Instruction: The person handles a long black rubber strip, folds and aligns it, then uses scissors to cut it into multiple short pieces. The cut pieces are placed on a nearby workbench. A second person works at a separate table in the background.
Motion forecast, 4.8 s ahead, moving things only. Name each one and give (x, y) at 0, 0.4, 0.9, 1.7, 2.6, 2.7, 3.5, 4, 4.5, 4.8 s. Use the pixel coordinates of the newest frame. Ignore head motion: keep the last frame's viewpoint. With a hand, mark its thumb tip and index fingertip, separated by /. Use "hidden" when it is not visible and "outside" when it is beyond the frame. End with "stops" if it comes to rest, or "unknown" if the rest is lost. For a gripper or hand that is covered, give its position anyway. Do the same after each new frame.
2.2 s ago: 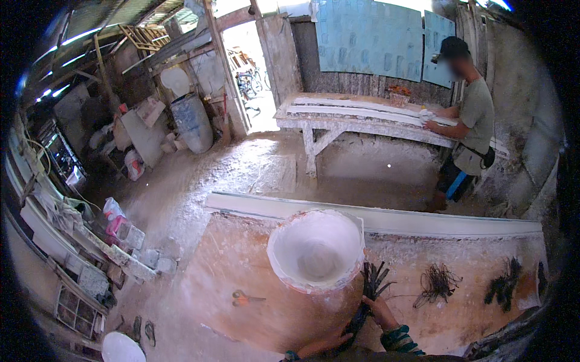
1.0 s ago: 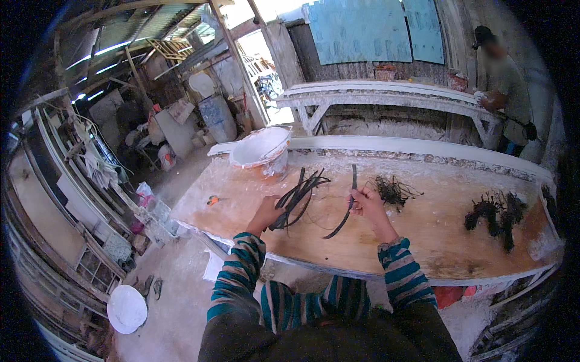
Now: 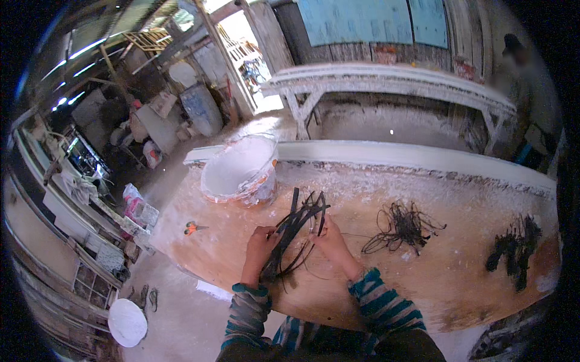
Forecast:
long folded black strip: hidden (271, 237) (273, 230) (248, 218) (375, 230) (374, 231) (379, 230) (378, 230) stops
left hand: (275, 237)/(273, 229) (282, 238)/(277, 231) (282, 237)/(278, 233) (242, 235)/(241, 232) (372, 225)/(374, 225) (372, 227)/(373, 226) (376, 234)/(378, 233) (370, 229)/(371, 229) (365, 224)/(365, 224) (367, 225)/(366, 225)
right hand: (311, 235)/(316, 217) (309, 265)/(309, 255) (315, 266)/(313, 260) (323, 270)/(320, 262) (379, 235)/(375, 236) (378, 235)/(374, 236) (385, 235)/(383, 238) (380, 236)/(384, 233) stops

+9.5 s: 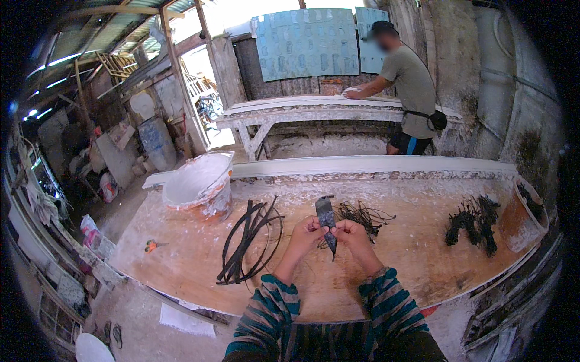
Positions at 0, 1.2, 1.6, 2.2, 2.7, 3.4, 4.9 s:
long folded black strip: (327, 223) (326, 221) (325, 218) (323, 219) (332, 225) (330, 233) (331, 254)

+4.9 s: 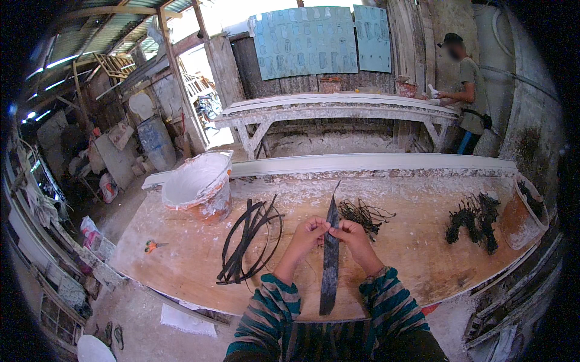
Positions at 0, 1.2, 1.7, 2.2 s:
long folded black strip: (331, 252) (330, 259) (331, 263) (328, 269)
right hand: (332, 230)/(335, 235) (339, 223)/(339, 232) (335, 226)/(334, 233) (343, 220)/(340, 224)

